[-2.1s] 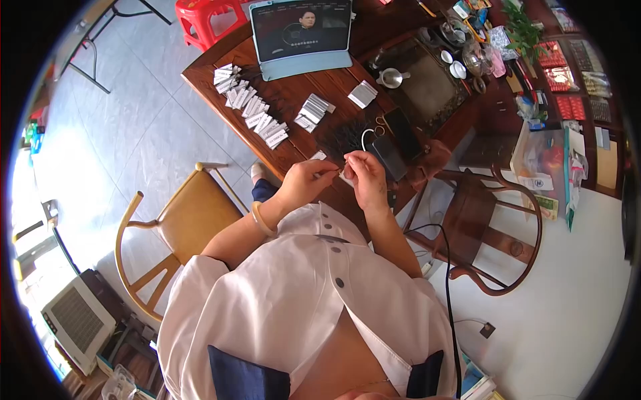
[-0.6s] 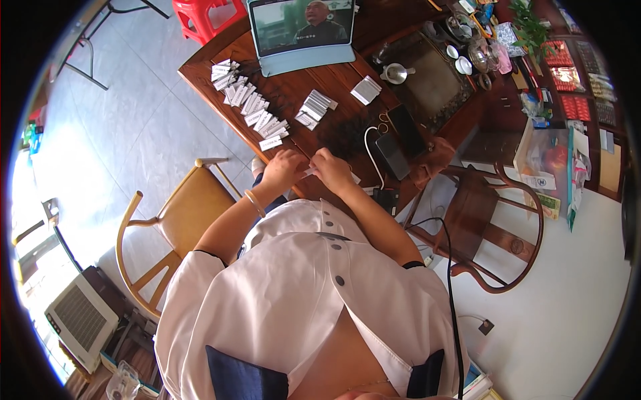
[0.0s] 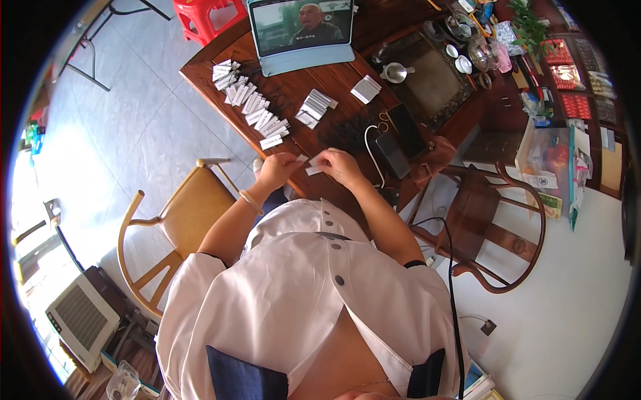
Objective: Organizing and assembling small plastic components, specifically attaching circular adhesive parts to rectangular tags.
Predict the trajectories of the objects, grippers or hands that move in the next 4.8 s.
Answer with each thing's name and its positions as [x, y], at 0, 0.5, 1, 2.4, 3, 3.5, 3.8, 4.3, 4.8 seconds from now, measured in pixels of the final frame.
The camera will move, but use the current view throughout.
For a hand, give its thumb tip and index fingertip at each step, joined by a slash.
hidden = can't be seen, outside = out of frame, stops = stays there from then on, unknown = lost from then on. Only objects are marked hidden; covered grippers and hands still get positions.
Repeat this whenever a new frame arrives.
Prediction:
white rectangular tag: [301, 159] [298, 162] [297, 170] [289, 169] [287, 162] [289, 166] [287, 165] [305, 154] [303, 156]
white rectangular tag: hidden [348, 173] [349, 175] [291, 171] hidden hidden hidden hidden hidden
left hand: [298, 164]/[296, 161] [303, 164]/[302, 157] [297, 162]/[305, 163] [293, 164]/[302, 165] [290, 161]/[296, 164] [290, 168]/[296, 171] [289, 167]/[295, 169] [322, 162]/[314, 153] [318, 166]/[310, 159]
right hand: [320, 168]/[319, 158] [352, 181]/[356, 173] [350, 178]/[356, 178] [291, 188]/[293, 157] [361, 165]/[365, 157] [339, 148]/[341, 146] [345, 153]/[347, 150] [342, 173]/[346, 167] [347, 182]/[349, 172]

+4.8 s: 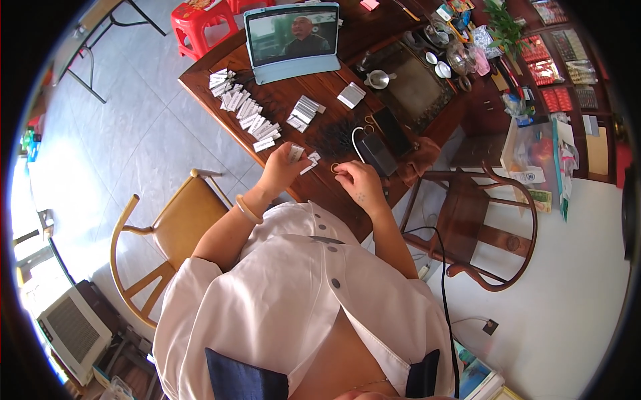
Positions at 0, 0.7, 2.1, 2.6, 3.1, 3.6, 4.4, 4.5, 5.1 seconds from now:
white rectangular tag: [295, 154] [301, 157] hidden [312, 161] [319, 160] [324, 167] [324, 166] [324, 167] [316, 165]
thin black string loop: hidden hidden hidden [315, 153] [322, 158] [329, 163] stops
left hand: [310, 163]/[302, 157] [314, 163]/[309, 158] [313, 165]/[315, 153] [309, 159]/[310, 149] [314, 168]/[318, 158] [319, 174]/[325, 169] [320, 172]/[323, 167] [320, 172]/[323, 168] [317, 166]/[318, 162]
right hand: [337, 178]/[339, 168] [320, 170]/[323, 167] [319, 159]/[324, 157] [317, 160]/[320, 158] [327, 159]/[329, 155] [332, 157]/[330, 154] [336, 162]/[333, 156] [335, 163]/[332, 158] [326, 167]/[328, 162]

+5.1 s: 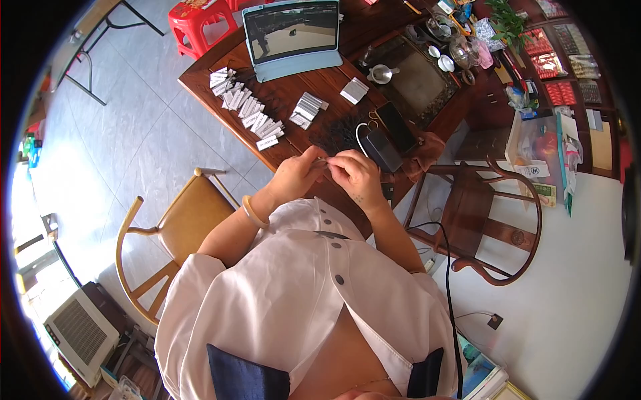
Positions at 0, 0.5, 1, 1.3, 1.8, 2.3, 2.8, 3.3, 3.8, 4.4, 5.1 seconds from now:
left hand: [322, 164]/[323, 160] [323, 163]/[324, 157] [330, 167]/[331, 162] [330, 167]/[332, 162] [328, 164]/[327, 160] [330, 168]/[329, 170] [326, 176]/[326, 175] [327, 176]/[325, 175] [325, 175]/[329, 170] [322, 176]/[326, 172] [324, 170]/[324, 171]
right hand: [331, 166]/[333, 160] [334, 160]/[337, 155] [344, 163]/[343, 159] [359, 149]/[356, 144] [362, 146]/[353, 145] [347, 156]/[337, 155] [339, 170]/[336, 168] [341, 166]/[339, 164] [357, 154]/[347, 150] [336, 169]/[334, 167] [336, 161]/[332, 157]

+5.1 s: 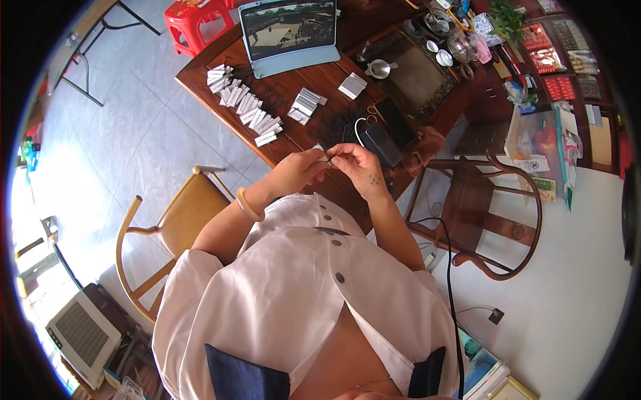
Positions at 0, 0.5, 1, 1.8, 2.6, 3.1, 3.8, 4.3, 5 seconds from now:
left hand: [324, 165]/[323, 167] [322, 165]/[323, 165] [321, 166]/[322, 164] [323, 170]/[323, 169] [320, 164]/[323, 164] [320, 164]/[322, 164] [319, 157]/[322, 152] [317, 161]/[318, 155] [316, 163]/[317, 161]
right hand: [336, 156]/[331, 152] [337, 154]/[332, 152] [337, 160]/[332, 156] [342, 153]/[338, 153] [357, 137]/[345, 134] [335, 151]/[327, 151] stops

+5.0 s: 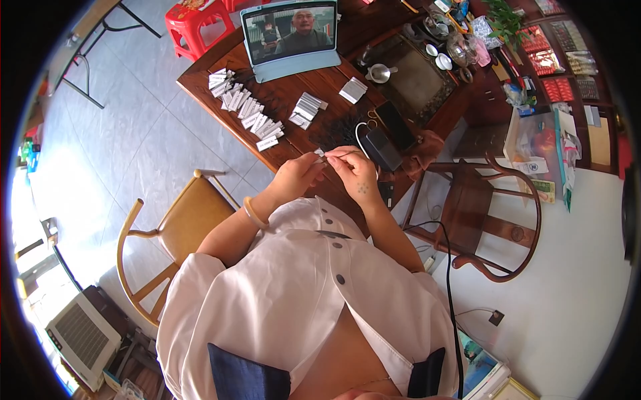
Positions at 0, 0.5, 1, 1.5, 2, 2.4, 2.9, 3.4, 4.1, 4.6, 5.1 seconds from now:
white rectangular tag: [320, 160] [314, 170] [311, 167] [313, 163] [331, 185] [329, 179] [327, 171] [326, 174] stops
left hand: [318, 168]/[319, 165] [325, 175]/[328, 166] [323, 171]/[325, 165] [323, 162]/[323, 162] [331, 176]/[332, 177] [328, 163]/[329, 163] [324, 156]/[332, 156] [332, 166]/[338, 164] [327, 161]/[333, 164] [329, 166]/[333, 167] [323, 162]/[330, 165]
right hand: [332, 158]/[331, 156] [340, 159]/[333, 156] [344, 159]/[341, 155] [325, 180]/[327, 175] [338, 178]/[345, 169] [335, 169]/[342, 162] [337, 166]/[338, 161] [351, 157]/[353, 154] [351, 155]/[345, 150] [341, 156]/[335, 157] [342, 154]/[335, 155]

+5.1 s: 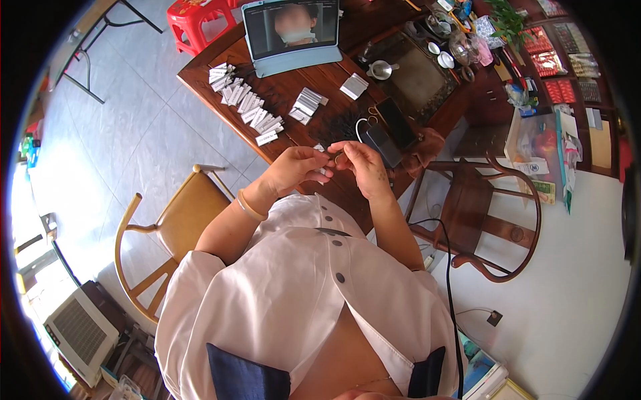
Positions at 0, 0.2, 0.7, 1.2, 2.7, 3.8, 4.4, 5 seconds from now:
white rectangular tag: [324, 172] [324, 174] [300, 184] [283, 145] stops
left hand: [323, 157]/[330, 160] [323, 159]/[329, 163] [312, 167]/[314, 171] [294, 140]/[291, 133] [303, 149]/[305, 145] [302, 144]/[307, 143] [313, 145]/[320, 144] [317, 145]/[323, 148]
right hand: [342, 149]/[335, 150] [334, 158]/[330, 155] [325, 158]/[323, 156] [320, 159]/[322, 152] [349, 166]/[351, 162] [324, 159]/[323, 162] [316, 161]/[329, 147] [317, 166]/[325, 139]

